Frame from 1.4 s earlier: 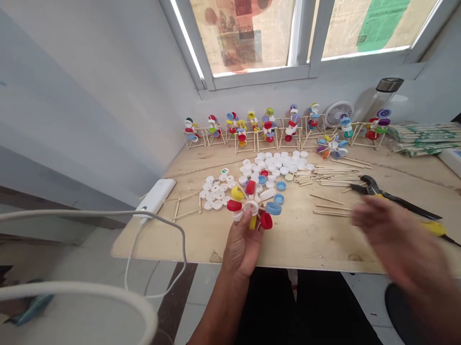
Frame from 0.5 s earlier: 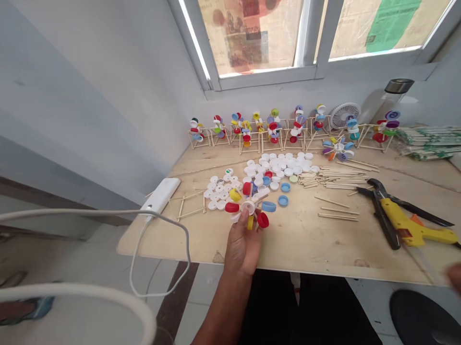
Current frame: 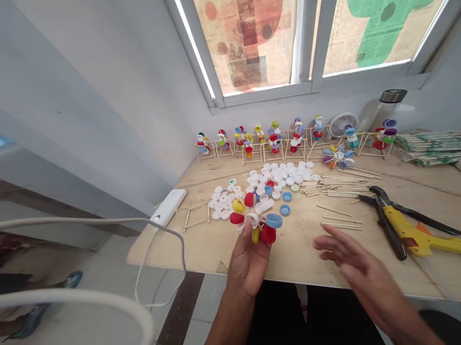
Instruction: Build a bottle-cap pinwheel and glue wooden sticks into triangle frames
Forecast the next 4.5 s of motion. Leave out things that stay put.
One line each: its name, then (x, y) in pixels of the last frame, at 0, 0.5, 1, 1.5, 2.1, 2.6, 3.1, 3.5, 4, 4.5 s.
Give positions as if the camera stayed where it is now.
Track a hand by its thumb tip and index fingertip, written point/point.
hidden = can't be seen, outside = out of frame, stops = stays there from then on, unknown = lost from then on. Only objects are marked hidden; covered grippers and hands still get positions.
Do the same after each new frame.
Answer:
colorful bottle-cap pinwheel: (252, 219) (248, 213) (243, 223) (247, 229) (260, 229) (261, 227) (261, 228) (261, 226) (261, 226) (264, 229)
wooden stick: (334, 211) (334, 211) (334, 211) (334, 211) (332, 210) (320, 225) (282, 240) (280, 241) (280, 237) (276, 238)
left hand: (250, 219)/(251, 215) (245, 214)/(247, 209) (242, 224)/(238, 220) (247, 229)/(242, 226) (261, 232)/(255, 227) (261, 229)/(256, 226) (265, 231)/(258, 228) (265, 231)/(257, 227) (267, 232)/(255, 229) (270, 235)/(259, 231)
right hand: (348, 279)/(337, 254) (301, 288)/(297, 308) unknown

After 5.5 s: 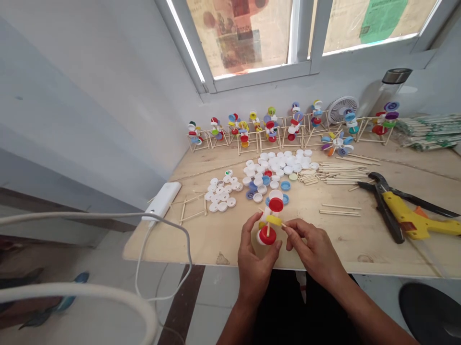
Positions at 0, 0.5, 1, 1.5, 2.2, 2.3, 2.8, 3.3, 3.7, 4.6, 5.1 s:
colorful bottle-cap pinwheel: (271, 219) (269, 223) (273, 226) (290, 222) (297, 222) (299, 221) (326, 212) (324, 205) (297, 208) (280, 213) (279, 212)
wooden stick: (279, 223) (275, 223) (272, 224) (287, 221) (293, 220) (296, 219) (320, 211) (315, 200) (284, 205) (275, 212) (275, 211)
wooden stick triangle frame: (193, 208) (193, 208) (193, 208) (193, 208) (184, 213) (183, 218) (255, 229) (277, 223) (272, 225) stops
left hand: (278, 241)/(257, 215) (276, 238)/(261, 217) (273, 251)/(262, 221) (180, 221)/(171, 215) (168, 225)/(170, 226) (164, 231)/(165, 232) (239, 232)/(241, 230) (260, 231)/(260, 226) (250, 226)/(250, 217) (256, 217)/(256, 215) (258, 217)/(258, 215)
right hand: (286, 228)/(284, 238) (286, 233)/(286, 242) (286, 234)/(285, 242) (301, 236)/(300, 239) (307, 235)/(309, 245) (310, 233)/(312, 246) (335, 225)/(331, 230) (334, 215)/(332, 224) (304, 212)/(303, 221) (291, 213)/(288, 215) (294, 212)/(288, 214)

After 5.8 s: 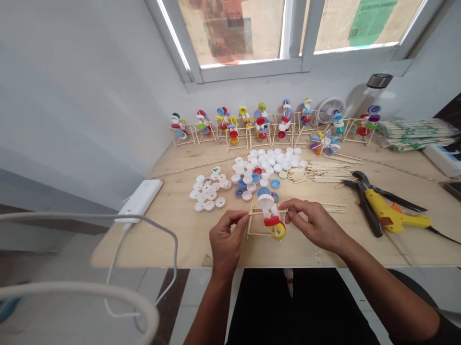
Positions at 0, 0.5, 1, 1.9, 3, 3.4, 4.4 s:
left hand: (248, 217)/(247, 215) (248, 217)/(247, 215) (247, 223)/(245, 214) (251, 229)/(253, 232) (249, 220)/(250, 210) (250, 221)/(250, 211) (244, 227)/(241, 213)
right hand: (289, 214)/(279, 211) (289, 218)/(281, 210) (291, 220)/(283, 208) (286, 232)/(284, 233) (280, 218)/(277, 208) (279, 219)/(272, 204) (297, 222)/(293, 203)

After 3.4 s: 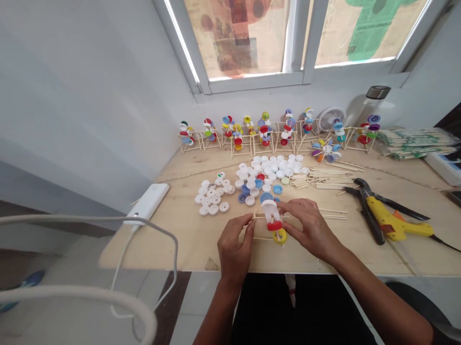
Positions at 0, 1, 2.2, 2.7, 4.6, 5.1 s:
colorful bottle-cap pinwheel: (272, 217) (268, 217) (264, 221) (246, 196) (213, 145) (215, 143)
wooden stick: (270, 216) (268, 217) (266, 219) (247, 194) hidden hidden
wooden stick triangle frame: (267, 229) (267, 229) (265, 232) (247, 208) (215, 154) (217, 152)
left hand: (252, 225)/(252, 216) (247, 231)/(244, 217) (247, 234)/(251, 239) (227, 212)/(233, 218) (208, 154)/(203, 152) unknown
right hand: (281, 223)/(274, 209) (299, 226)/(294, 208) (284, 242)/(285, 246) (266, 215)/(266, 221) unknown

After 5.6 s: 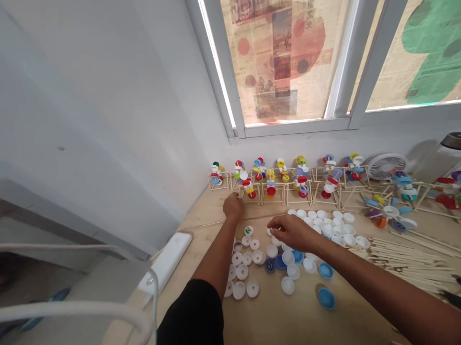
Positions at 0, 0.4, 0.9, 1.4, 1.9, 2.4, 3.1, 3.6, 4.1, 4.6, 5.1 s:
right hand: (274, 232)/(267, 231) (299, 278)/(294, 290) outside outside outside/(410, 341) outside/(399, 329) outside/(399, 328) outside/(400, 330) stops

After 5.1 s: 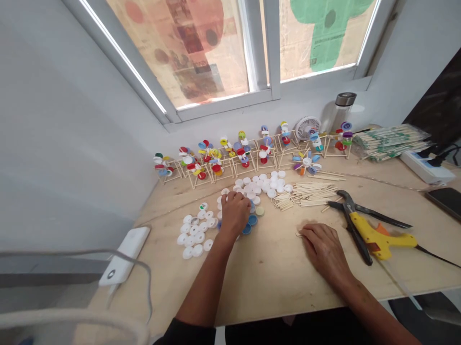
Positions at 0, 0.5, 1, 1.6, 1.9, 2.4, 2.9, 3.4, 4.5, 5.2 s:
pair of wooden sticks: (310, 234) (310, 234) (310, 234) (310, 234) (310, 234) (305, 233) (272, 219) (276, 218) (276, 225) (276, 225)
bunch of white bottle caps with holes: (196, 232) (196, 232) (196, 232) (196, 232) (196, 232) (196, 232) (196, 232) (196, 232) (199, 229) (201, 218)
left hand: (248, 207)/(250, 211) (252, 199)/(254, 193) (236, 196)/(237, 189) (208, 212)/(211, 203) (209, 212)/(211, 204) (220, 205)/(218, 197) (219, 186)/(222, 184) (211, 197)/(216, 191) (211, 244)/(187, 231) (212, 220)/(193, 215)
right hand: (306, 238)/(299, 234) (305, 238)/(299, 234) (306, 239)/(300, 233) (306, 239)/(300, 233) (305, 239)/(300, 233) (301, 237)/(295, 234) (265, 225)/(261, 228) (268, 224)/(263, 226) (290, 247)/(284, 241) (289, 247)/(284, 243)

